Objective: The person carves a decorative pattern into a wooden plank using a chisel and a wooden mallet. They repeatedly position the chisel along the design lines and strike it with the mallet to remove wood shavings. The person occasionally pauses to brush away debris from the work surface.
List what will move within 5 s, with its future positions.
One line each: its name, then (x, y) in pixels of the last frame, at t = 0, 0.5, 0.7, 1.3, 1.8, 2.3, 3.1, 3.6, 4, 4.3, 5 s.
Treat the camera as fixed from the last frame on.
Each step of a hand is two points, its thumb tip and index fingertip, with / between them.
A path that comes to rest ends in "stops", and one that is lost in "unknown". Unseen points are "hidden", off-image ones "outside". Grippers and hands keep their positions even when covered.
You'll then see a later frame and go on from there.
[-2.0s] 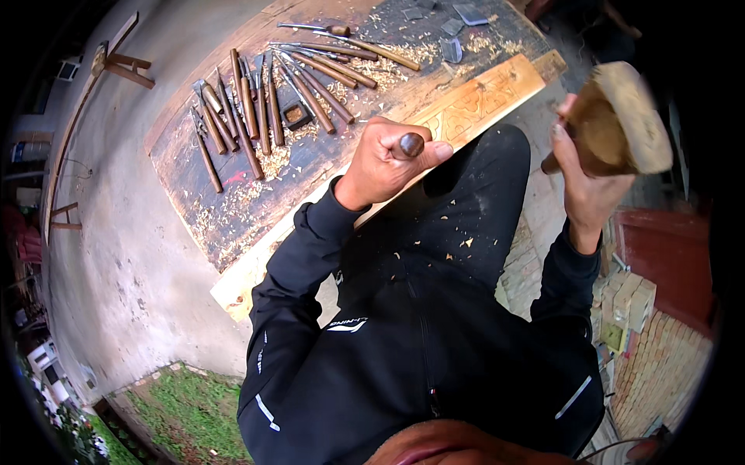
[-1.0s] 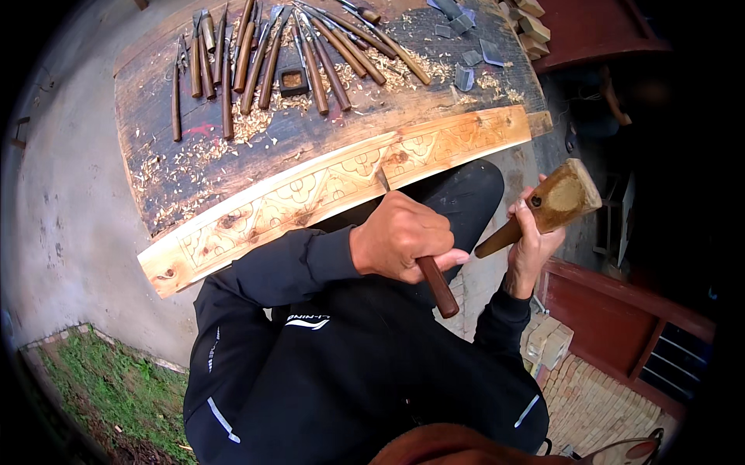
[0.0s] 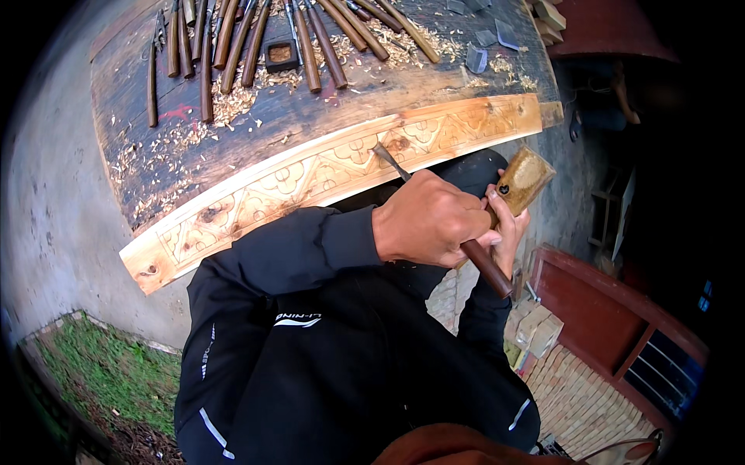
wood-handled carving chisel: (459, 235) (486, 173) (478, 179) (487, 154) (484, 139) (404, 175) (200, 25) (483, 231) (476, 210) (477, 208) (484, 142)
wooden mallet: (513, 189) (652, 297) (593, 208) (602, 244) (594, 139) (519, 194) (517, 194) (524, 191) stops
left hand: (491, 241)/(458, 233) (518, 180)/(482, 180) (510, 183)/(472, 181) (526, 147)/(487, 160) (521, 138)/(489, 146) (465, 151)/(391, 151) outside/(234, 29) (523, 237)/(494, 226) (512, 207)/(482, 204) (517, 201)/(485, 202) (510, 134)/(482, 141)
right hand: (493, 191)/(501, 172) (661, 290)/(681, 279) (575, 205)/(624, 188) (559, 211)/(603, 195) (582, 155)/(610, 134) (505, 192)/(504, 173) (506, 191)/(501, 171) (511, 192)/(508, 173) stops

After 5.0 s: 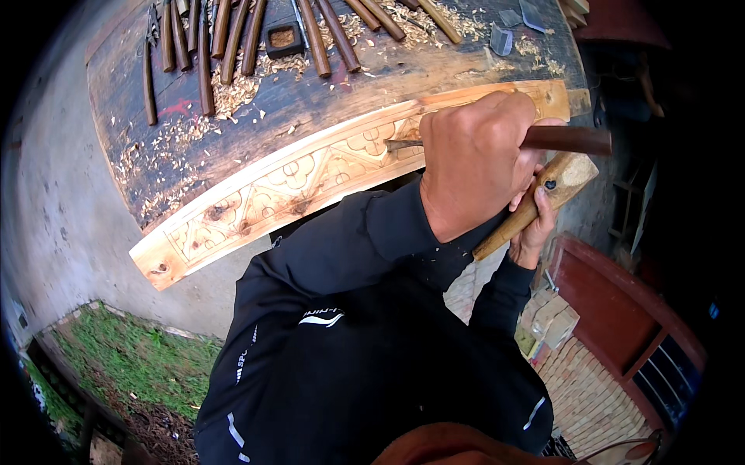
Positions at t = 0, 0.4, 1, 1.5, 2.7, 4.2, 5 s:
wood-handled carving chisel: (514, 138) (519, 150) (516, 137) (510, 126) (507, 191) (484, 244) (495, 231)
wooden mallet: (552, 188) (556, 194) (561, 185) (639, 115) (670, 315) (615, 257) (619, 261)
left hand: (543, 130)/(513, 137) (549, 147)/(524, 146) (553, 129)/(520, 138) (538, 117)/(513, 127) (544, 174)/(502, 186) (520, 242)/(484, 240) (527, 234)/(487, 231)
right hand: (539, 188)/(534, 166) (545, 193)/(534, 174) (548, 184)/(546, 162) (620, 140)/(643, 125) (670, 294)/(701, 276) (572, 224)/(611, 222) (574, 223)/(620, 220)

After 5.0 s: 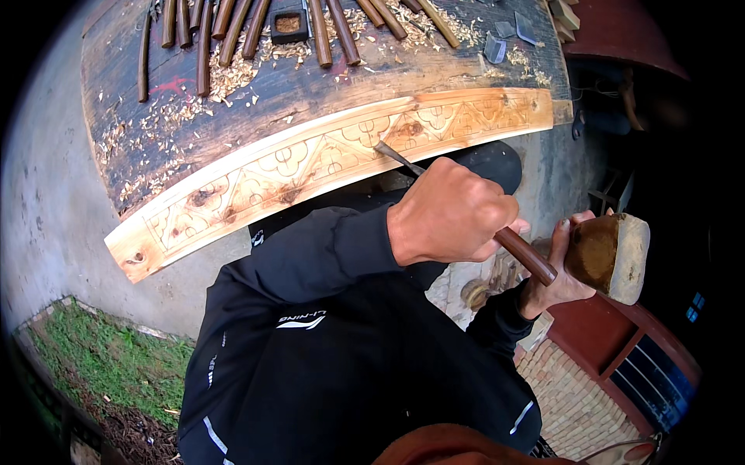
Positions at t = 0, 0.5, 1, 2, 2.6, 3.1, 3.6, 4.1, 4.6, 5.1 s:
wood-handled carving chisel: (487, 226) (491, 213) (481, 223) (475, 219) (416, 270) (274, 190) (297, 184) (331, 59) outside outside
wooden mallet: (603, 256) (606, 254) (633, 332) (620, 370) (545, 212) (527, 202) stops
carved wooden plank: (326, 156) (326, 156) (326, 156) (326, 156) (326, 156) (371, 134) (392, 129) (416, 130) stops
left hand: (517, 229)/(479, 225) (524, 216)/(486, 214) (513, 221)/(485, 220) (513, 215)/(460, 217) (459, 272)/(427, 267) (309, 201)/(296, 130) (333, 194)/(321, 125) (395, 50)/(341, 48) outside outside
right hand: (560, 221)/(603, 218) (563, 213)/(609, 209) (640, 330)/(668, 312) (624, 357)/(659, 357) (521, 206)/(535, 184) (510, 200)/(508, 181) stops

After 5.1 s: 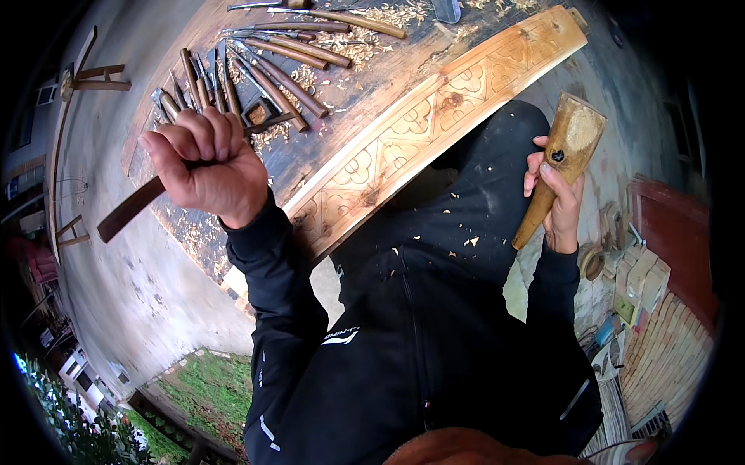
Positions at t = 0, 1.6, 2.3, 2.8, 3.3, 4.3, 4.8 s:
wood-handled carving chisel: (175, 174) (306, 106) (333, 82) (300, 93) (393, 91) (358, 96) (306, 96)
wooden mallet: (565, 156) (510, 54) (399, 31) (207, 60) hidden outside outside
left hand: (140, 139)/(191, 162) (320, 57)/(344, 103) (368, 34)/(372, 81) (341, 52)/(347, 96) (450, 71)/(419, 113) (417, 81)/(383, 120) (338, 53)/(334, 109)
right hand: (544, 165)/(537, 141) (503, 91)/(518, 51) unknown

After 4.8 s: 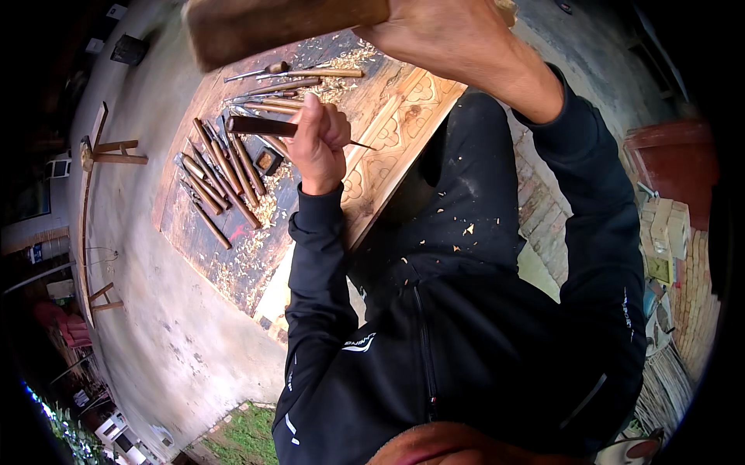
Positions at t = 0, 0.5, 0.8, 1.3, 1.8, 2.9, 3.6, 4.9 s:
wood-handled carving chisel: (293, 130) (465, 206) (459, 197) (459, 183) (463, 120) (456, 183) (409, 138) (204, 199)
wooden mallet: (297, 23) (523, 102) (517, 97) (519, 96) (617, 79) (600, 97) (478, 58) (496, 124)
left hand: (307, 95)/(316, 137) (503, 184)/(454, 193) (492, 181)/(445, 189) (492, 157)/(446, 172) (475, 91)/(449, 121) (483, 146)/(444, 170) (408, 100)/(405, 142) (182, 182)/(217, 187)
right hand: (369, 3)/outside (514, 103)/(498, 103) (506, 102)/(494, 100) (509, 101)/(496, 100) (580, 79)/(593, 45) (568, 97)/(577, 68) (480, 69)/outside (478, 135)/(476, 121)

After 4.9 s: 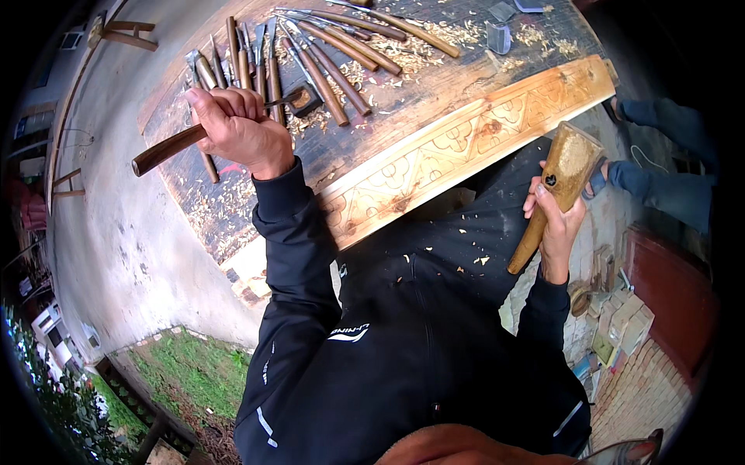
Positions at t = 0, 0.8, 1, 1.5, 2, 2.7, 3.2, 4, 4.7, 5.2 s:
wood-handled carving chisel: (209, 128) (473, 259) (468, 255) (442, 253) (440, 250) (400, 209) (421, 149) (431, 145) (496, 131) (458, 117)
wooden mallet: (559, 184) (558, 184) (559, 184) (558, 183) (557, 181) (553, 182) (622, 94) (544, 174) (626, 170) (616, 173)
left hand: (188, 97)/(230, 116) (511, 283)/(473, 242) (507, 281)/(467, 237) (484, 285)/(444, 236) (471, 286)/(445, 232) (433, 207)/(410, 201) (460, 116)/(442, 152) (486, 125)/(454, 152) (535, 137)/(511, 143) (501, 110)/(473, 141)

